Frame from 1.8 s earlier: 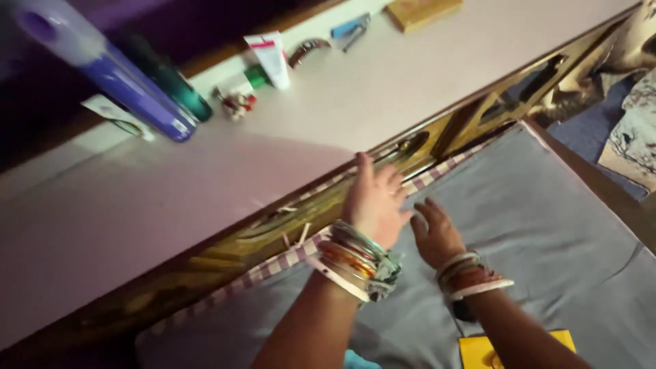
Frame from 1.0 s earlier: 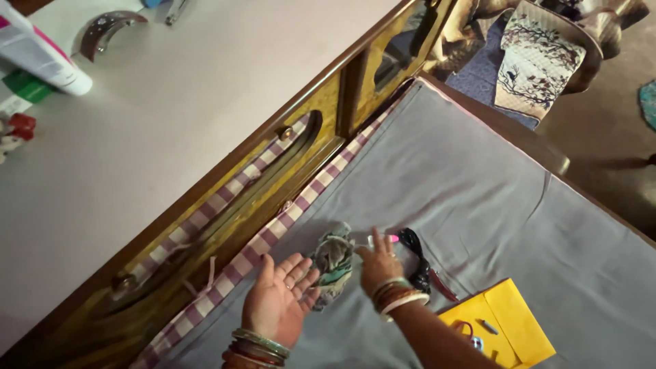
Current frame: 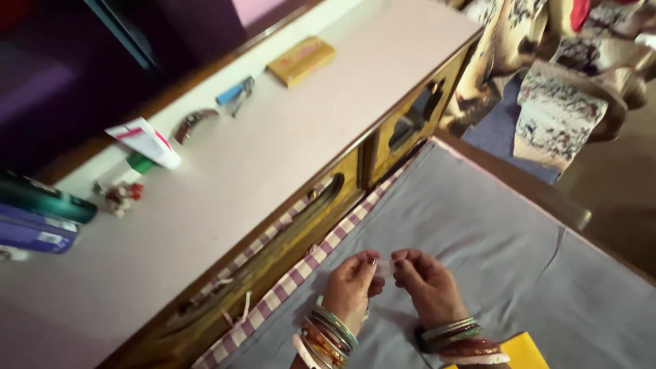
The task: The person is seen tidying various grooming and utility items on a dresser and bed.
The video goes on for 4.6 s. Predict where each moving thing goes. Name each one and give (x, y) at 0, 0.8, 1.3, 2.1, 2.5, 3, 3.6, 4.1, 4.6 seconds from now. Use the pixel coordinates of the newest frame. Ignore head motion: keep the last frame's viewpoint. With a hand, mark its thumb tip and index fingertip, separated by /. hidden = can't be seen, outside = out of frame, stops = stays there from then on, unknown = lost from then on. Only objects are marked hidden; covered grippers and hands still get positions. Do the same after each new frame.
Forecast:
small clear bottle with pink cap: (374, 261) (307, 207) (316, 241) (308, 269) (298, 272) (293, 277) (292, 284) (234, 224) (189, 189)
left hand: (374, 263)/(379, 256) (291, 234)/(296, 248) (281, 264)/(295, 247) (249, 268)/(277, 251) (261, 253)/(269, 251) (254, 271)/(263, 261) (257, 275)/(265, 281) (220, 230)/(210, 207) (185, 193)/(176, 175)
right hand: (401, 266)/(394, 258) (304, 233)/(291, 213) (292, 268)/(292, 236) (317, 255)/(289, 289) (290, 288)/(287, 262) (293, 305)/(287, 265) (285, 315)/(291, 273) (247, 244)/(240, 197) (205, 194)/(195, 154)

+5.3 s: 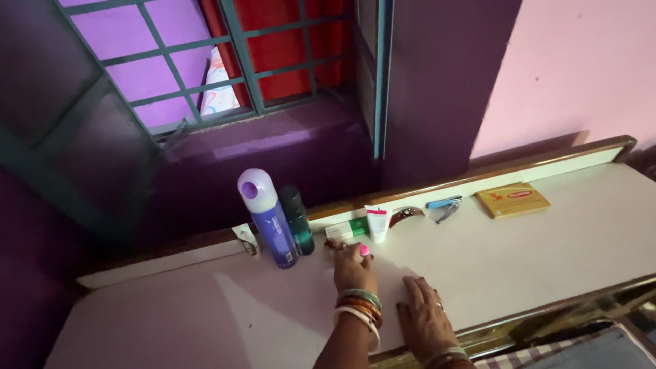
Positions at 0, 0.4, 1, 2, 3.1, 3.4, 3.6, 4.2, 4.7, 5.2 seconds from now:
small clear bottle with pink cap: (364, 253) (356, 236) stops
left hand: (369, 254)/(363, 245) (363, 244)/(353, 232) (435, 289)/(418, 263) (504, 296)/(472, 262) (494, 290)/(463, 259) (500, 289)/(468, 257) (499, 289)/(468, 258) (499, 292)/(468, 261) stops
right hand: (402, 304)/(410, 276) (401, 308)/(409, 280) (453, 311)/(461, 284) (504, 282)/(522, 254) (504, 289)/(516, 261) outside/(521, 367) outside outside outside outside

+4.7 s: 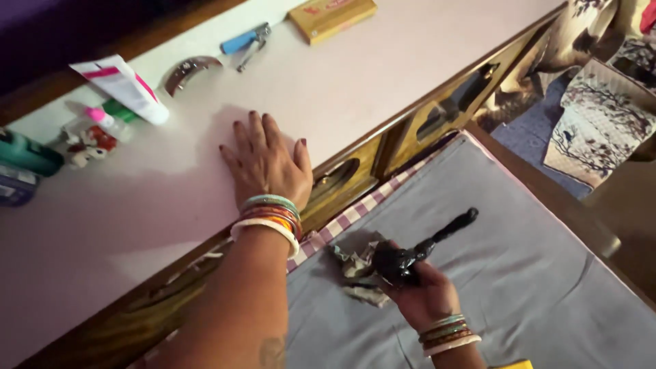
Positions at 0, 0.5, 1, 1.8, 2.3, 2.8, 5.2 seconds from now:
knotted black plastic bag: (402, 262) (395, 221) (386, 206) (295, 105) (252, 78) (252, 87) outside
left hand: (301, 144)/(263, 116) (301, 141)/(266, 113) (303, 139)/(266, 109) (301, 144)/(260, 111) (295, 145)/(259, 109) (293, 136)/(292, 84) outside
right hand: (419, 263)/(396, 245) (393, 234)/(385, 214) (388, 220)/(381, 206) (344, 128)/(344, 107) (332, 89)/(342, 72) (330, 96)/(341, 76) unknown

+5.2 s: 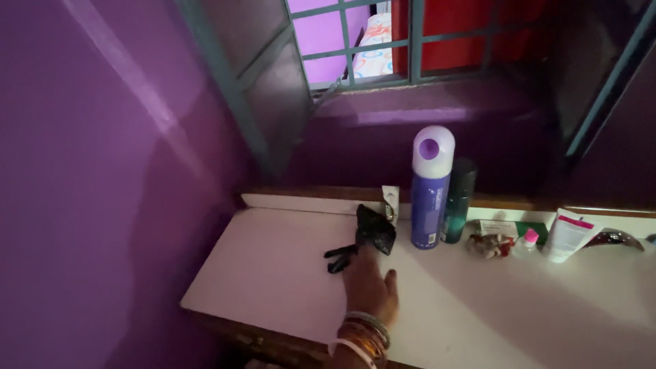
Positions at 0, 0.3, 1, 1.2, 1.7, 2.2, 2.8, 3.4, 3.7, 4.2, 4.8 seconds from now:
knotted black plastic bag: (371, 234) (356, 233) (321, 228) (321, 228) (321, 228) (358, 240) (358, 233) (369, 230) (359, 228) stops
left hand: (392, 268)/(363, 239) (395, 275)/(367, 247) (388, 269)/(367, 241) (389, 270)/(366, 242) (354, 273)/(332, 235) (357, 245)/(350, 215) (353, 222)/(349, 215) (349, 223)/(353, 213) (358, 250)/(349, 221) (398, 294)/(387, 256) (419, 296)/(415, 273)

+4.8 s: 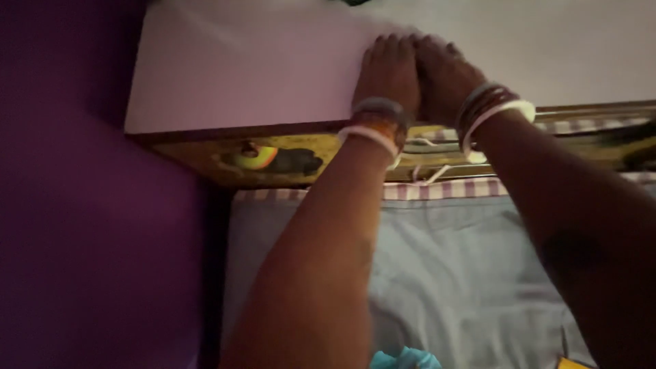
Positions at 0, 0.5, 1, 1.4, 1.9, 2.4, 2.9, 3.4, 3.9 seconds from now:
left hand: (408, 62)/(404, 35) (414, 169)/(402, 120) (442, 282)/(449, 247) outside outside outside outside outside outside
right hand: (401, 101)/(401, 54) (410, 156)/(403, 122) (446, 281)/(452, 253) outside outside outside outside outside outside

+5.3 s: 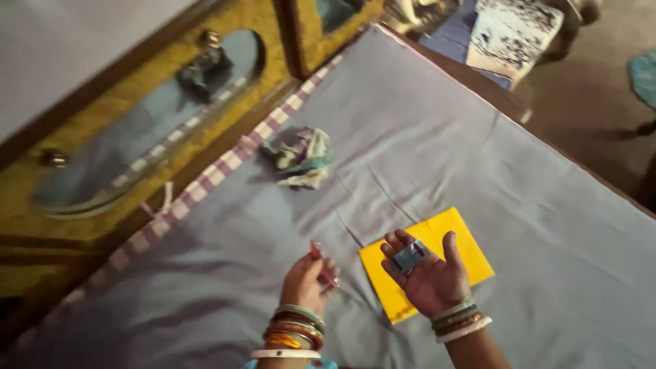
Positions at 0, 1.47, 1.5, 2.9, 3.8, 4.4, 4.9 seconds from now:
red pen: (324, 265) (308, 253) (308, 253) hidden hidden hidden hidden
silver-blue blister pack: (410, 256) (329, 239) (329, 238) (291, 203) (144, 226) hidden hidden
small blue tube: hidden (450, 273) (452, 275) (302, 194) (50, 226) (79, 26) outside
left hand: (317, 258)/(321, 252) (320, 241)/(321, 231) (321, 240)/(321, 230) (283, 216)/(288, 205) (52, 220)/(75, 212) (71, 39)/(81, 47) outside
right hand: (450, 233)/(401, 234) (436, 265)/(448, 264) (441, 268)/(456, 268) (312, 217)/(320, 190) (28, 229)/(70, 215) (71, 24)/(88, 41) outside

